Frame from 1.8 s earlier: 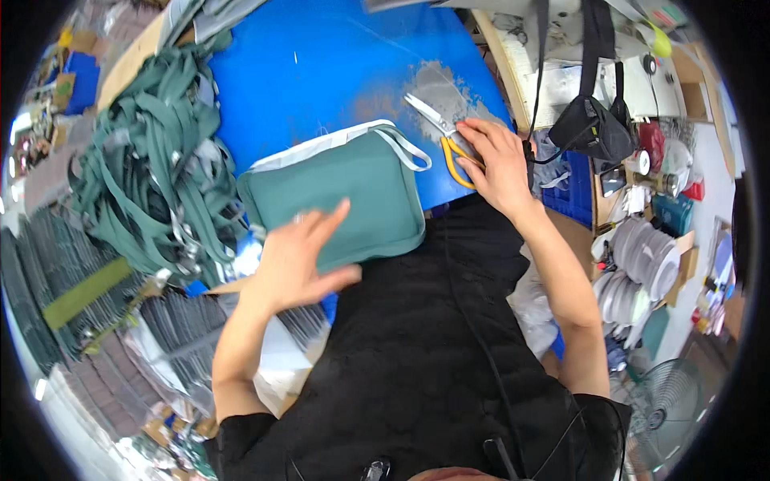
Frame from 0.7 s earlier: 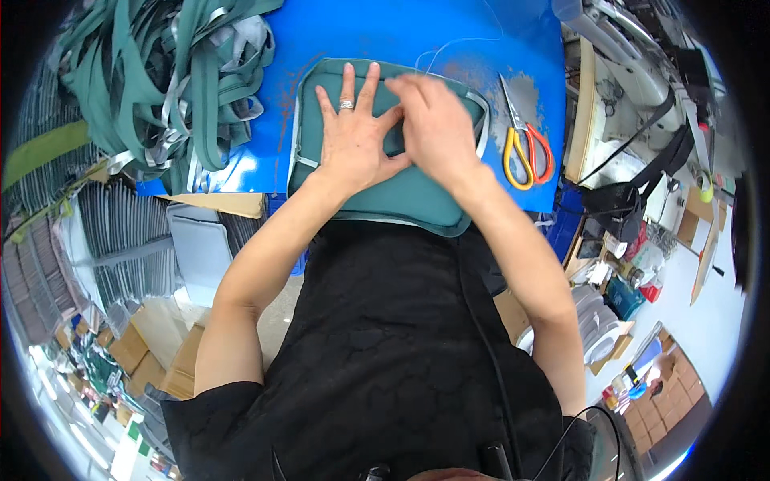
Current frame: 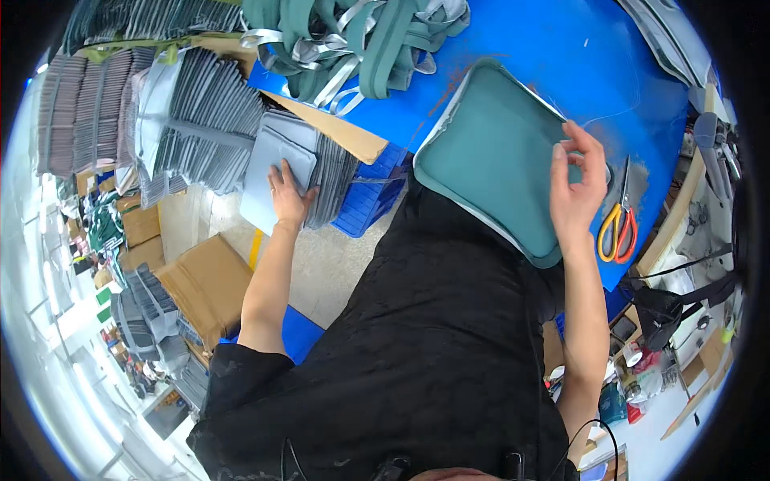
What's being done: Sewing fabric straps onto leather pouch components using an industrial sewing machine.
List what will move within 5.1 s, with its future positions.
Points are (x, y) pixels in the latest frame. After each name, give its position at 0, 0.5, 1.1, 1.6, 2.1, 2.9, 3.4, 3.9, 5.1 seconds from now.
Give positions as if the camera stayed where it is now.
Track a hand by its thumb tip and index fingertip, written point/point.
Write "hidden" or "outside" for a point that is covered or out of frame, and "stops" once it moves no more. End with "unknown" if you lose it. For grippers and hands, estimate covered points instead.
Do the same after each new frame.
green pouch piece with zipper edge and strap loop: (496, 162) (496, 162) (496, 162) (496, 162) (579, 127) (613, 201) (613, 197) hidden hidden
green panel with grey lining: (274, 180) (259, 156) (565, 237) (534, 184) (603, 210) (653, 289) (654, 285) (689, 225) (694, 145)
left hand: (310, 186)/(285, 157) (245, 162)/(229, 146) (475, 123)/(484, 98) (495, 83)/(488, 78) (543, 93)/(545, 86) (597, 181)/(600, 170) (595, 170)/(593, 156) (685, 92)/(680, 76) unknown
right hand: (557, 149)/(566, 125) (392, 254)/(397, 173) (580, 221)/(561, 190) (557, 137)/(563, 134) (612, 195)/(611, 183) (630, 266)/(646, 275) (631, 259)/(650, 265) (659, 222)/(650, 227) (713, 166)/(696, 152)

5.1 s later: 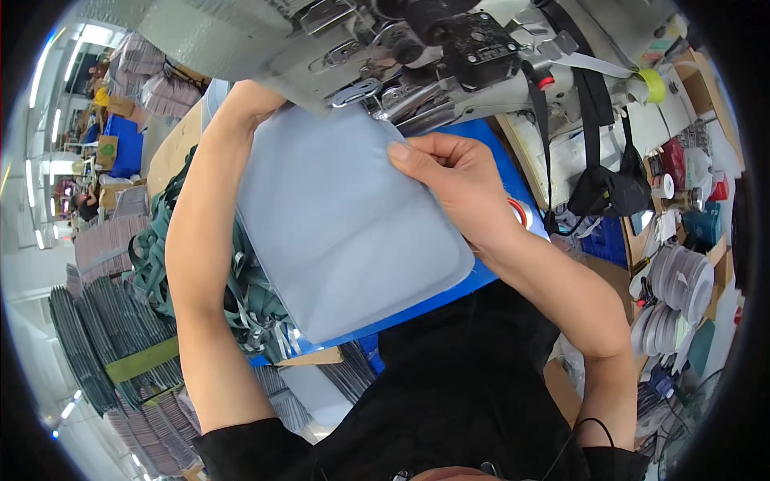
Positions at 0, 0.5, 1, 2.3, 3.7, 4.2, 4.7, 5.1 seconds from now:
green pouch piece with zipper edge and strap loop: hidden (368, 280) (402, 187) (378, 167) (309, 203) (363, 225) (366, 220) (408, 229)
green panel with grey lining: (343, 222) (337, 197) (351, 153) (331, 152) (284, 138) (337, 133) (307, 122) (263, 168)
left hand: (312, 70)/(320, 46) (320, 56)/(323, 33) (390, 198)/(371, 180) (381, 198)/(388, 189) (382, 232)/(388, 225) (301, 184)/(331, 136) (283, 171)/(339, 133) (345, 203)/(368, 139)
right hand: (395, 152)/(391, 160) (390, 136)/(381, 142) (431, 151)/(430, 123) (379, 130)/(379, 135) (381, 159)/(392, 146) (386, 160)/(378, 148) (388, 159)/(380, 144) (395, 161)/(386, 138)

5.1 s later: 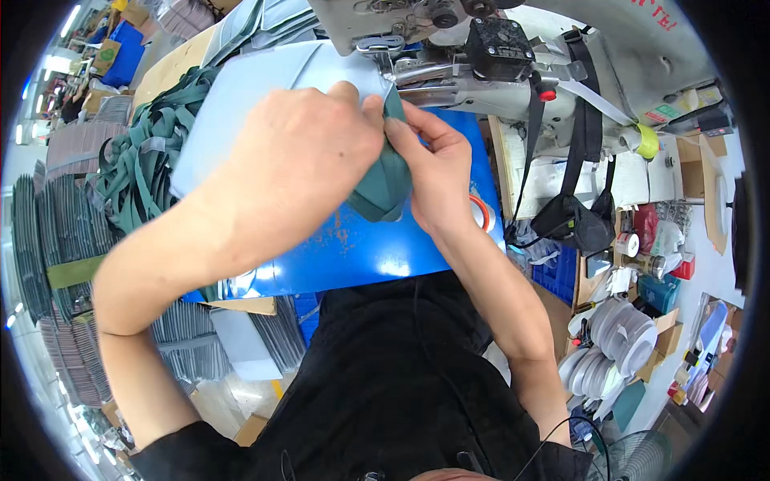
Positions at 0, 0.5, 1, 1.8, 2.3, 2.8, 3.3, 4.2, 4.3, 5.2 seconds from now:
green pouch piece with zipper edge and strap loop: (383, 183) (399, 213) (401, 159) (380, 126) (343, 125) (370, 119) (340, 169) (297, 175) (300, 179) (426, 239)
green panel with grey lining: (265, 90) (287, 123) (352, 124) (354, 75) (319, 102) (357, 88) (339, 97) (338, 67) (335, 67) (333, 173)
left hand: (331, 142)/(372, 92) (378, 143)/(388, 98) (383, 199)/(385, 184) (370, 137)/(382, 127) (339, 159)/(352, 122) (363, 183)/(381, 148) (303, 145)/(355, 81) (280, 101)/(349, 82) (287, 102)/(351, 80) (400, 151)/(392, 107)
right hand: (388, 123)/(386, 101) (389, 138)/(390, 108) (406, 199)/(405, 170) (383, 101)/(381, 95) (375, 92)/(379, 91) (377, 126)/(374, 104) (368, 113)/(377, 103) (380, 113)/(376, 102) (381, 108)/(377, 101) (415, 179)/(411, 146)

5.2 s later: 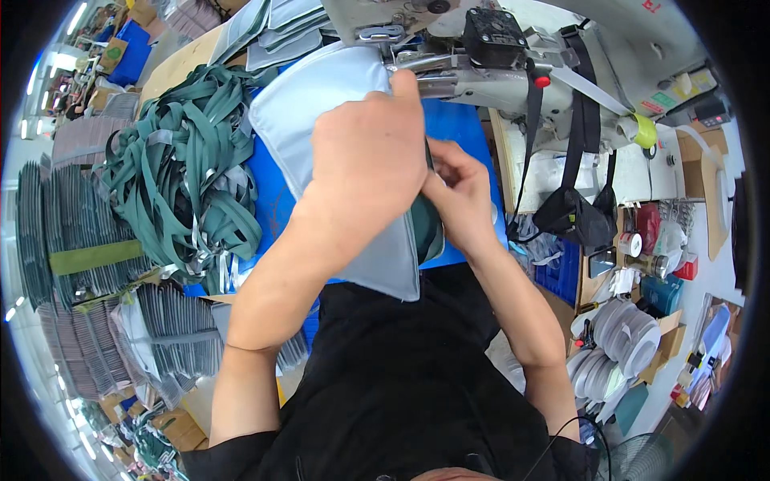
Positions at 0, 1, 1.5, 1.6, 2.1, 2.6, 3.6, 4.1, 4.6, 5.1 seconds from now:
green pouch piece with zipper edge and strap loop: (427, 228) (409, 136) (383, 112) (353, 132) (313, 144) (351, 111) (398, 155) (407, 139) (360, 123) (343, 126)
green panel with grey lining: (337, 162) (322, 127) (304, 66) (340, 82) (314, 64) (262, 32) (317, 104) (299, 122) (280, 71) (290, 71)
left hand: (402, 140)/(394, 98) (393, 201)/(406, 184) (345, 127)/(373, 94) (311, 130)/(349, 77) (273, 114)/(341, 96) (289, 94)/(336, 71) (380, 150)/(380, 100) (371, 165)/(394, 147) (340, 107)/(373, 74) (311, 118)/(372, 86)
right hand: (417, 170)/(413, 138) (403, 183)/(397, 160) (387, 98)/(384, 94) (381, 97)/(381, 93) (382, 116)/(392, 101) (382, 99)/(384, 94) (415, 175)/(413, 148) (397, 161)/(388, 140) (383, 95)/(383, 91) (371, 105)/(386, 91)

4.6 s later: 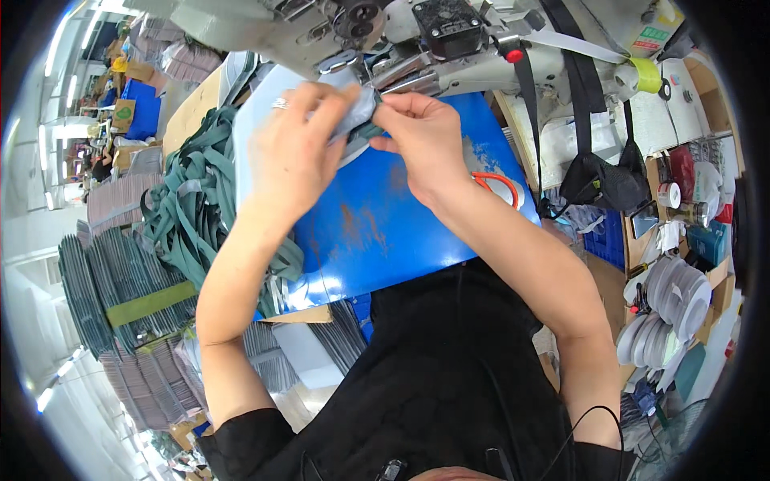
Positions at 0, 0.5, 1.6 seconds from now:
green pouch piece with zipper edge and strap loop: (359, 142) (343, 149) (339, 247)
green panel with grey lining: (271, 114) (279, 113) (262, 181)
left hand: (337, 132)/(354, 94) (311, 149)/(357, 106) (350, 138)/(354, 100)
right hand: (373, 109)/(374, 104) (363, 122)/(376, 103) (373, 108)/(374, 106)

